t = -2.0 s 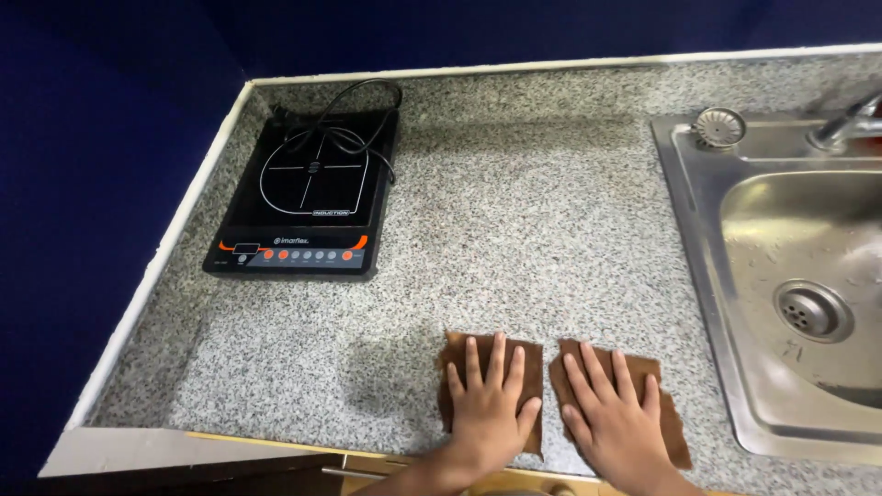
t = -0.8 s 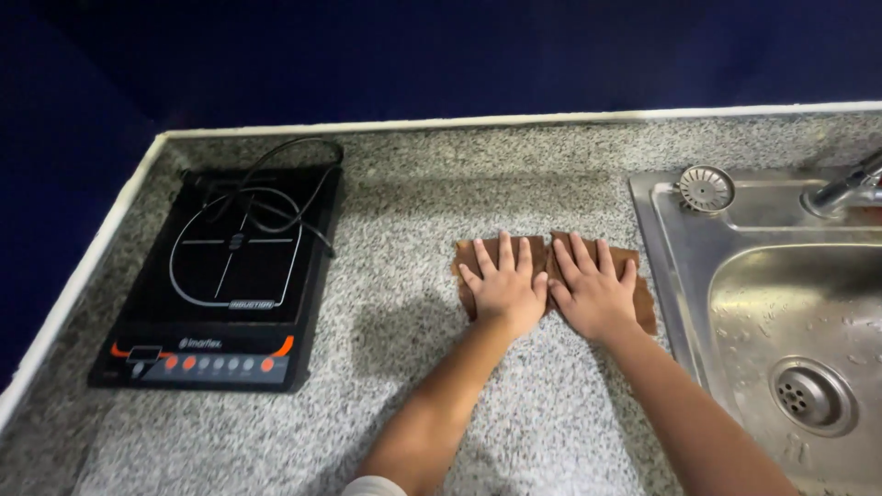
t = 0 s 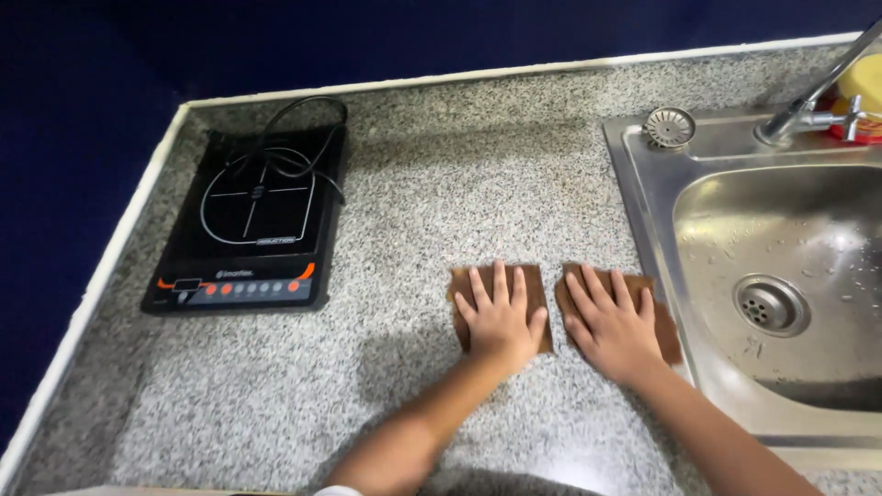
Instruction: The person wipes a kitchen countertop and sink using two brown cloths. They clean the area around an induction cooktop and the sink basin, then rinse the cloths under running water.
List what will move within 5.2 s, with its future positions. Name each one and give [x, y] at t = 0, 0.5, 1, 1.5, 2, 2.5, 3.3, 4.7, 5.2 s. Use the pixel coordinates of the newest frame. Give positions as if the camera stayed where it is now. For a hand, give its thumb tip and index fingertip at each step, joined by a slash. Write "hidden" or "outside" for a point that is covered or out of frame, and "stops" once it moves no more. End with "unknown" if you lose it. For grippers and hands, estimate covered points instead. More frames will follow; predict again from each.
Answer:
brown cloth: [500, 307] [507, 413] [512, 310] [502, 215] [424, 180] [362, 259] [488, 420] [827, 433] [664, 427]
brown cloth: [617, 314] [659, 445] [624, 329] [592, 205] [525, 165] [437, 238] [603, 434] outside [797, 456]
left hand: [544, 309]/[517, 272] [560, 422]/[534, 366] [558, 311]/[539, 271] [537, 210]/[523, 186] [452, 166]/[435, 151] [390, 255]/[377, 225] [541, 444]/[530, 387] outside [728, 465]/[704, 390]
right hand: [567, 320]/[568, 278] [602, 461]/[596, 402] [573, 336]/[573, 293] [549, 205]/[555, 174] [489, 167]/[493, 143] [397, 258]/[391, 231] [546, 457]/[541, 403] outside [722, 461]/[721, 400]

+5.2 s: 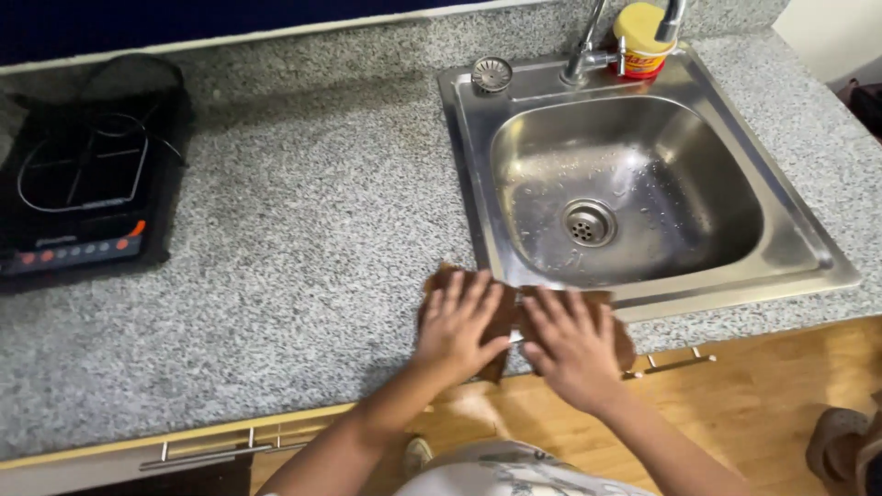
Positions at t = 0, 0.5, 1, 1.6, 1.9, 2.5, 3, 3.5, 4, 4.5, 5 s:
brown cloth: [466, 320] [370, 341] [377, 329] [399, 295] [389, 276] [392, 293] [390, 288] [418, 268] [423, 247] [421, 244] [428, 242]
brown cloth: [575, 328] [497, 261] [534, 316] [458, 149] [464, 112] [473, 218] [522, 275] [493, 243] [683, 269] [569, 272] [734, 218]
left hand: [512, 339]/[498, 284] [414, 352]/[395, 300] [423, 342]/[408, 290] [443, 327]/[425, 265] [417, 282]/[418, 258] [437, 308]/[421, 259] [435, 300]/[421, 254] [465, 263]/[439, 226] [467, 240]/[437, 211] [466, 240]/[438, 209] [472, 235]/[441, 207]
right hand: [521, 343]/[526, 296] [450, 241]/[477, 205] [482, 335]/[498, 286] [427, 148]/[453, 124] [411, 103]/[440, 83] [456, 226]/[487, 188] [511, 279]/[504, 258] [492, 258]/[501, 213] [654, 257]/[654, 276] [550, 255]/[557, 283] [700, 248]/[685, 241]

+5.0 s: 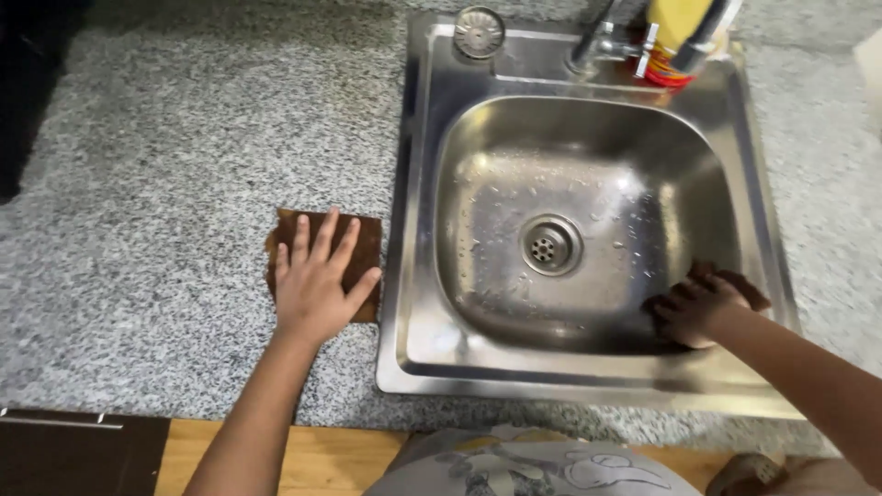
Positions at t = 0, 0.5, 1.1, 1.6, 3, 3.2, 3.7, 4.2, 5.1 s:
brown cloth: [707, 299] [682, 144] [601, 131] [644, 120] [628, 111] [664, 110] [673, 95] [684, 76] [708, 65]
yellow and red dish soap tub: [679, 39] [679, 39] [679, 39] [679, 39] [699, 37] [721, 41] [771, 42] [770, 40] [776, 36]
right hand: [656, 323]/[646, 304] [653, 180]/[625, 152] [606, 161]/[571, 144] [607, 153]/[630, 97] [618, 94]/[622, 81] [647, 95]/[663, 72] [644, 94]/[643, 77] [682, 51]/[701, 34] [738, 31]/[728, 36]

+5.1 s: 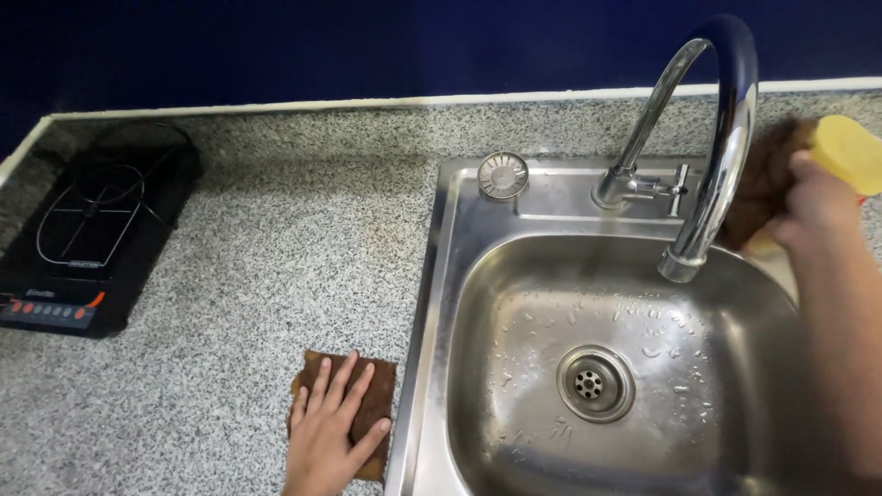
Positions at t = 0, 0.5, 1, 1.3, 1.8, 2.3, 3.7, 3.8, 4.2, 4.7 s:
brown cloth: [762, 190] [717, 190] [689, 184] [723, 219] [844, 358] [797, 251] outside outside outside outside
yellow and red dish soap tub: [846, 160] [831, 168] stops
right hand: [793, 156]/[782, 161] [699, 198]/[712, 185] [660, 205]/[670, 175] [690, 247]/[679, 226] [805, 379]/[811, 333] [765, 258]/[772, 222] outside/[859, 490] outside outside outside

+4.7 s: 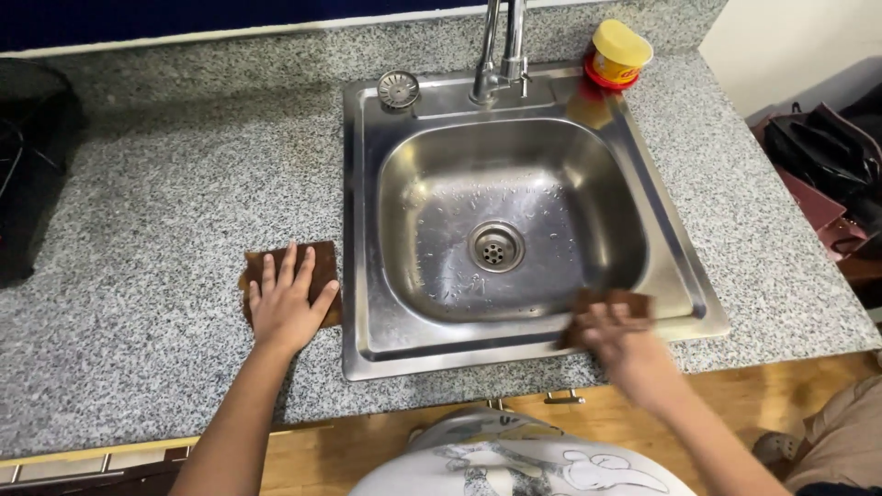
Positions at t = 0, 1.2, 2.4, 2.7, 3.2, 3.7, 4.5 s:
brown cloth: [608, 316] [550, 246] [410, 266] [418, 253] [403, 243] [468, 164] [484, 307]
right hand: [597, 340]/[586, 321] [533, 223]/[550, 239] [414, 269]/[404, 264] [421, 276]/[405, 266] [408, 250]/[401, 249] [475, 172]/[471, 164] [486, 314]/[480, 305]

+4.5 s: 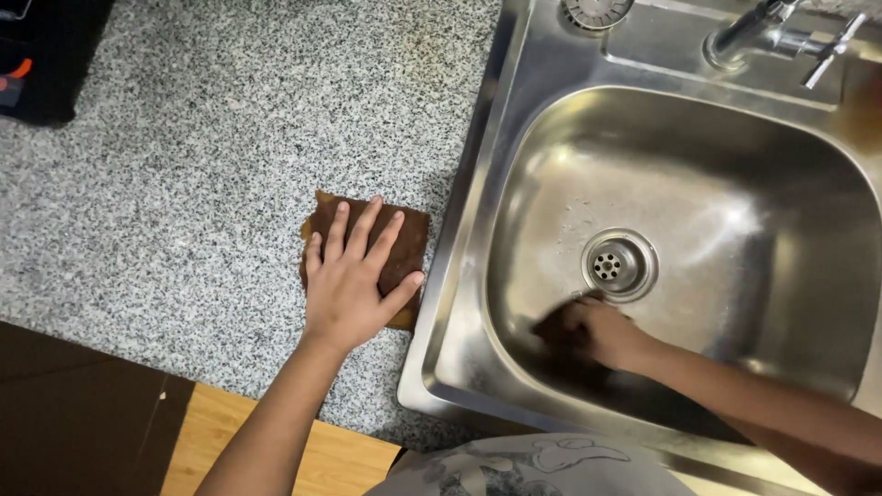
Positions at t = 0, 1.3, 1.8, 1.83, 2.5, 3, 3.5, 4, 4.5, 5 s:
brown cloth: [568, 328] [618, 239] [502, 278] [497, 267] [776, 159] [552, 122] [508, 330] [649, 360] outside [871, 387]
right hand: [567, 337]/[564, 322] [620, 249]/[612, 238] [507, 288]/[496, 272] [500, 274]/[493, 263] [781, 168]/[784, 153] [562, 133]/[570, 111] [501, 325]/[486, 313] [667, 361]/[656, 362] outside outside

